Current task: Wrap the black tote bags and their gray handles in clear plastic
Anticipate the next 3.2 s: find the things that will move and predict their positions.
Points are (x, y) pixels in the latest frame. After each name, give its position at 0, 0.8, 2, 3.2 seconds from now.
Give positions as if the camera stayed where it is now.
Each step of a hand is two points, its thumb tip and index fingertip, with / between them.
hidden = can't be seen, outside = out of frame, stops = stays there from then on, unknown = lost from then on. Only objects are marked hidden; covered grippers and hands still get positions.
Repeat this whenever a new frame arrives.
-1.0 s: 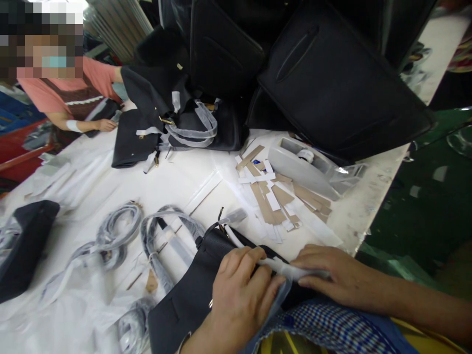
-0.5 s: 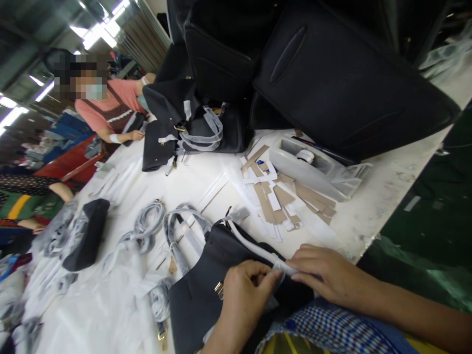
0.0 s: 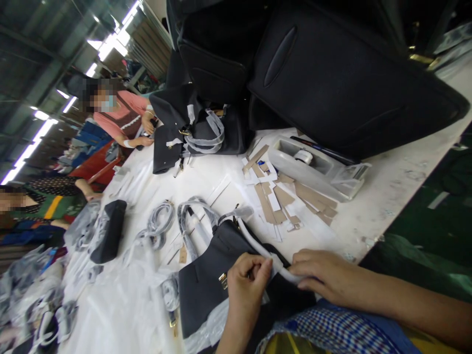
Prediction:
black tote bag with gold clasp and wrapped handles: (225, 280) (234, 284) (228, 293) (226, 299)
white foam strip: (265, 256) (265, 256) (259, 263) (252, 261)
left hand: (269, 259)/(269, 269) (262, 273)/(260, 249) (244, 260)/(239, 250) (242, 242)/(237, 245)
right hand: (301, 285)/(299, 290) (296, 269)/(291, 253) (280, 291)/(272, 258) (255, 279)/(247, 251)

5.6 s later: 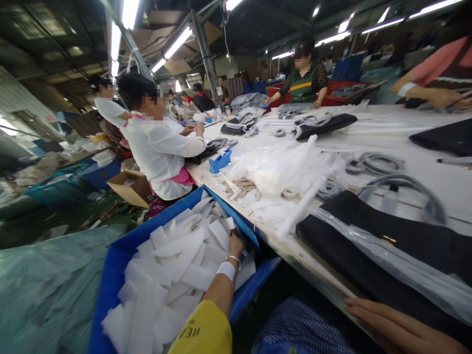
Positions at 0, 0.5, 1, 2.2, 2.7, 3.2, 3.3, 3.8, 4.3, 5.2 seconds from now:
black tote bag with gold clasp and wrapped handles: (391, 261) (391, 261) (391, 261) (412, 245) (409, 245) (399, 238) (401, 237) (393, 235) (397, 231) (389, 246)
white foam strip: (230, 226) (228, 225) (393, 246) (363, 177) (361, 181) (348, 178) (349, 178) (354, 177) (331, 178) (341, 218)
left hand: (247, 233)/(243, 230) (224, 229)/(222, 229) (368, 257)/(351, 246) (341, 215)/(356, 210) (347, 209)/(356, 208) (340, 195)/(345, 199) (341, 195)/(349, 199) (342, 197)/(351, 198) unknown

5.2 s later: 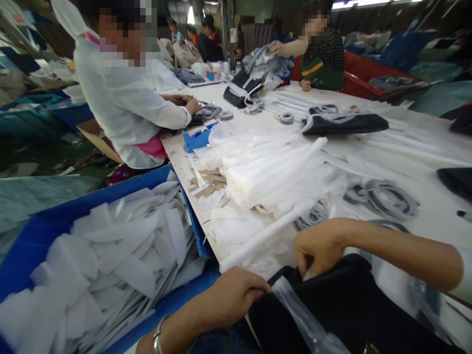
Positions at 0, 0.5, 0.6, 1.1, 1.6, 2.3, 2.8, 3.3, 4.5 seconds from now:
black tote bag with gold clasp and wrapped handles: (350, 315) (351, 319) (351, 321) (358, 332) (362, 340) (376, 332) (372, 326) (361, 320) (342, 328)
white foam strip: (307, 274) (302, 297) (303, 296) (301, 302) (289, 304) (293, 306) (288, 300) (269, 294) (322, 308)
left hand: (262, 296)/(277, 299) (272, 315)/(280, 309) (273, 315)/(278, 313) (274, 310)/(278, 312) (261, 315)/(264, 312) (257, 302)/(258, 313) (250, 306)/(252, 311) (237, 315)/(235, 320) (269, 305)/(279, 294)
right hand: (314, 281)/(304, 283) (302, 299)/(306, 305) (302, 298)/(304, 304) (300, 301)/(311, 307) (306, 303)/(311, 297) (334, 283)/(322, 278) (367, 315)/(332, 265) (328, 264)/(313, 257) (323, 286)/(319, 265)

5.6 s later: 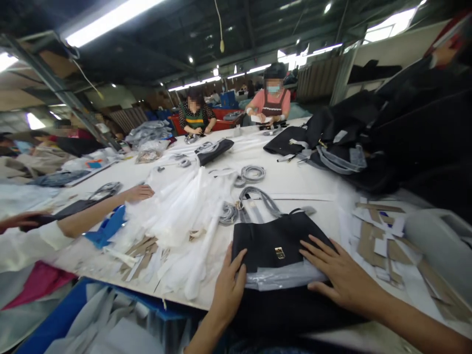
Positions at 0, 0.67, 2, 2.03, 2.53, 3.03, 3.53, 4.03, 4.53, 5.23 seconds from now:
black tote bag with gold clasp and wrapped handles: (288, 270) (304, 261) (299, 243) (298, 242) (297, 240) (302, 247) (291, 233) (278, 226) (284, 224) (300, 242)
white foam strip: (232, 251) (243, 241) stops
coiled gray strap in plastic: (253, 173) (253, 173) (253, 173) (253, 173) (253, 173) (253, 173) (253, 173) (259, 165) (256, 164) (278, 184)
left hand: (243, 266)/(246, 250) (271, 193)/(272, 191) (277, 163)/(278, 168) (277, 163)/(277, 168) (281, 162)/(279, 167) (276, 161)/(276, 167) (275, 183)/(271, 191) (273, 188)/(273, 190) (270, 187)/(267, 192) (286, 191)/(283, 171)
right hand: (310, 283)/(298, 252) (291, 204)/(287, 199) (254, 214)/(253, 220) (255, 216)/(253, 220) (264, 193)/(261, 200) (263, 224)/(277, 223) (260, 169)/(260, 174) (246, 177)/(245, 173) (257, 172)/(253, 172) (301, 191)/(294, 191)

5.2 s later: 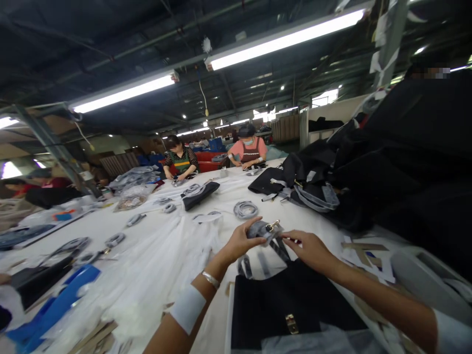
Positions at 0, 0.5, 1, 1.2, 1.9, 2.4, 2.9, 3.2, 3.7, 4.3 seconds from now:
black tote bag with gold clasp and wrapped handles: (291, 310) (300, 328) (298, 328) (294, 327) (300, 329) (309, 332) (306, 322) (307, 332) (311, 345) (304, 343)
coiled gray strap in plastic: (261, 231) (286, 233) (273, 244) (277, 243) (292, 245) (281, 249) (279, 244) (273, 246) (283, 253) (283, 257)
brown and white cardboard strip: hidden hidden hidden hidden hidden hidden (351, 233) (310, 248) (279, 258) (274, 261)
left hand: (267, 242)/(263, 218) (258, 236)/(255, 220) (266, 235)/(264, 226) (267, 239)/(266, 232) (268, 245)/(269, 236) (267, 253)/(263, 244) (267, 249)/(263, 242) (263, 243)/(261, 237) (272, 254)/(269, 245) (271, 261)/(255, 235)
right hand: (283, 239)/(277, 240) (276, 247)/(276, 241) (263, 248)/(262, 249) (262, 244)/(261, 243) (275, 240)/(267, 247) (324, 238)/(326, 238) (349, 214)/(351, 214) (319, 257)/(321, 264) (274, 258)/(270, 256) (274, 257)/(270, 261)

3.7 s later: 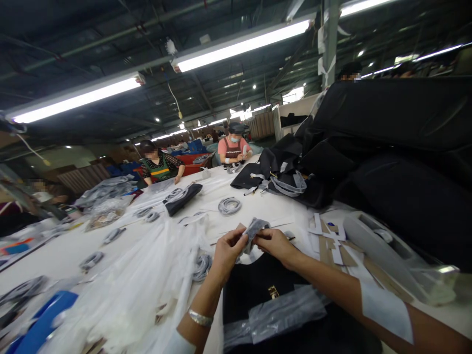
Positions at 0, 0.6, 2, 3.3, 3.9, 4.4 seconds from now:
black tote bag with gold clasp and wrapped handles: (284, 300) (279, 300) (280, 296) (286, 298) (288, 289) (284, 295)
piece of clear tape: hidden hidden hidden hidden (461, 283) (423, 277)
left hand: (249, 236)/(248, 230) (250, 243)/(237, 225) (249, 257)/(250, 237) (254, 250)/(247, 243) stops
right hand: (252, 240)/(250, 240) (251, 238)/(250, 243) (253, 244)/(248, 241) (412, 250)/(415, 258) (469, 282)/(467, 287) (423, 292)/(417, 294)

